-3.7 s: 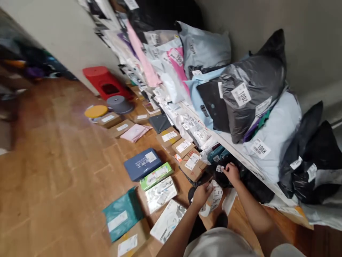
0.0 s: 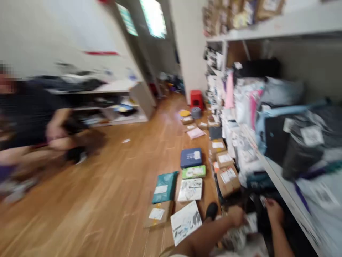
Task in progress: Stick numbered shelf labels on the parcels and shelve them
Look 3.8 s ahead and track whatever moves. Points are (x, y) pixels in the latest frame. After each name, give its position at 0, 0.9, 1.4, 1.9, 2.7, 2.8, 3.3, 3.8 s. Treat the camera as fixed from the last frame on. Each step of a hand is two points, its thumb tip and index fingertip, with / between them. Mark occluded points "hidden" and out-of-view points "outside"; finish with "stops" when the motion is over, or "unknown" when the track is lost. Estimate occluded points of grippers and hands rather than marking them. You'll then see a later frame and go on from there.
strip of white numbered labels: hidden (256, 228) (260, 227) (258, 239) (258, 234) (253, 232) (240, 228) (256, 229)
right hand: (262, 191)/(264, 190) (274, 223)/(272, 204) (272, 218)/(270, 212) (273, 216)/(272, 214) (273, 215)/(271, 215) (272, 213)/(270, 214) (270, 213)/(270, 211) (277, 234)/(271, 226)

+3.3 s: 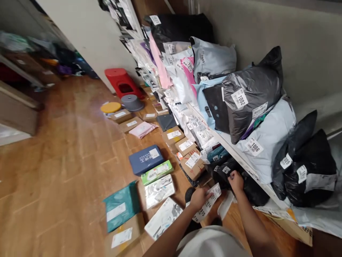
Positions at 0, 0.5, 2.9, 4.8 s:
strip of white numbered labels: (208, 202) (221, 195) (225, 201) (243, 202)
left hand: (211, 193)/(208, 196) (224, 189)/(223, 190) (229, 189)/(225, 189) (250, 191)/(251, 192)
right hand: (230, 176)/(231, 174) (237, 188)/(232, 184) unknown

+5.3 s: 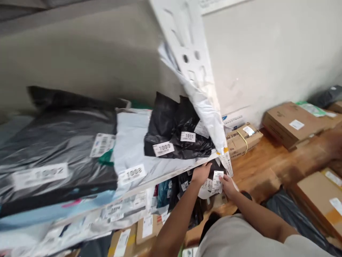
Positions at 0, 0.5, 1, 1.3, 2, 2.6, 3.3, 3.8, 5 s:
strip of white numbered labels: (208, 186) (205, 187) (202, 189) (202, 188) (202, 188) (202, 188) (202, 188) (205, 195) (188, 234)
left hand: (208, 168)/(212, 165) (204, 170)/(206, 170) (205, 172)/(205, 172) (204, 172)/(204, 173) (203, 171)/(203, 173) (205, 172)/(204, 171) (204, 171)/(204, 171) (203, 170)/(203, 169) (181, 227)/(184, 230)

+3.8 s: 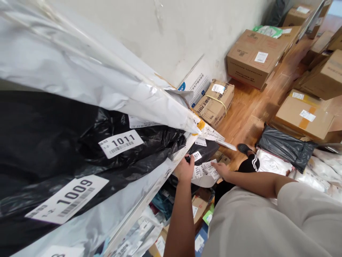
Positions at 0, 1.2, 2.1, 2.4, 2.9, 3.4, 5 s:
strip of white numbered labels: (206, 173) (208, 221) (205, 204) (204, 216) outside outside outside
left hand: (190, 156)/(189, 155) (197, 222)/(202, 219) (196, 196)/(195, 197) (194, 213)/(196, 214) outside outside unknown
right hand: (209, 162)/(211, 169) (195, 181)/(200, 174) (195, 195)/(199, 195) (197, 210)/(207, 201) outside/(200, 245) outside unknown

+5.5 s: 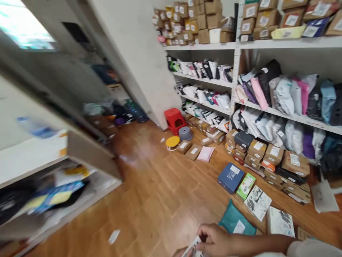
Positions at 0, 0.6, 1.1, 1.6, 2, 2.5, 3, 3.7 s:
strip of white numbered labels: (194, 249) (185, 234) (196, 234) (214, 250) (241, 241) (261, 246) (282, 249) (283, 248)
right hand: (193, 252)/(198, 245) (190, 231)/(192, 239) (208, 228)/(207, 233) (223, 250)/(229, 243) (252, 234)/(254, 229) (274, 240)/(270, 245) (291, 242)/(289, 248) (298, 245)/(297, 248)

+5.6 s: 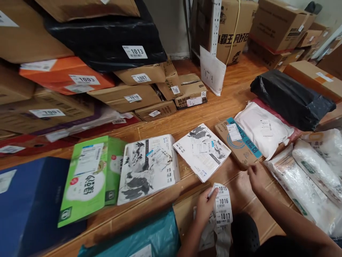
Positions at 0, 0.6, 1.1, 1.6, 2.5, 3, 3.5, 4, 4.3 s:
strip of white numbered labels: (222, 207) (218, 208) (220, 205) (218, 200) (225, 209) (218, 204) (177, 244) outside outside
left hand: (217, 188)/(218, 197) (214, 188)/(213, 187) (214, 187)/(216, 190) (216, 187)/(217, 184) (224, 193)/(220, 201) (216, 191)/(216, 197) (179, 231)/(182, 227) outside outside
right hand: (244, 165)/(244, 167) (219, 187)/(220, 186) (216, 181)/(216, 182) (216, 175)/(216, 176) (219, 166)/(223, 166) (213, 190)/(215, 190) (180, 216)/(186, 204) outside outside

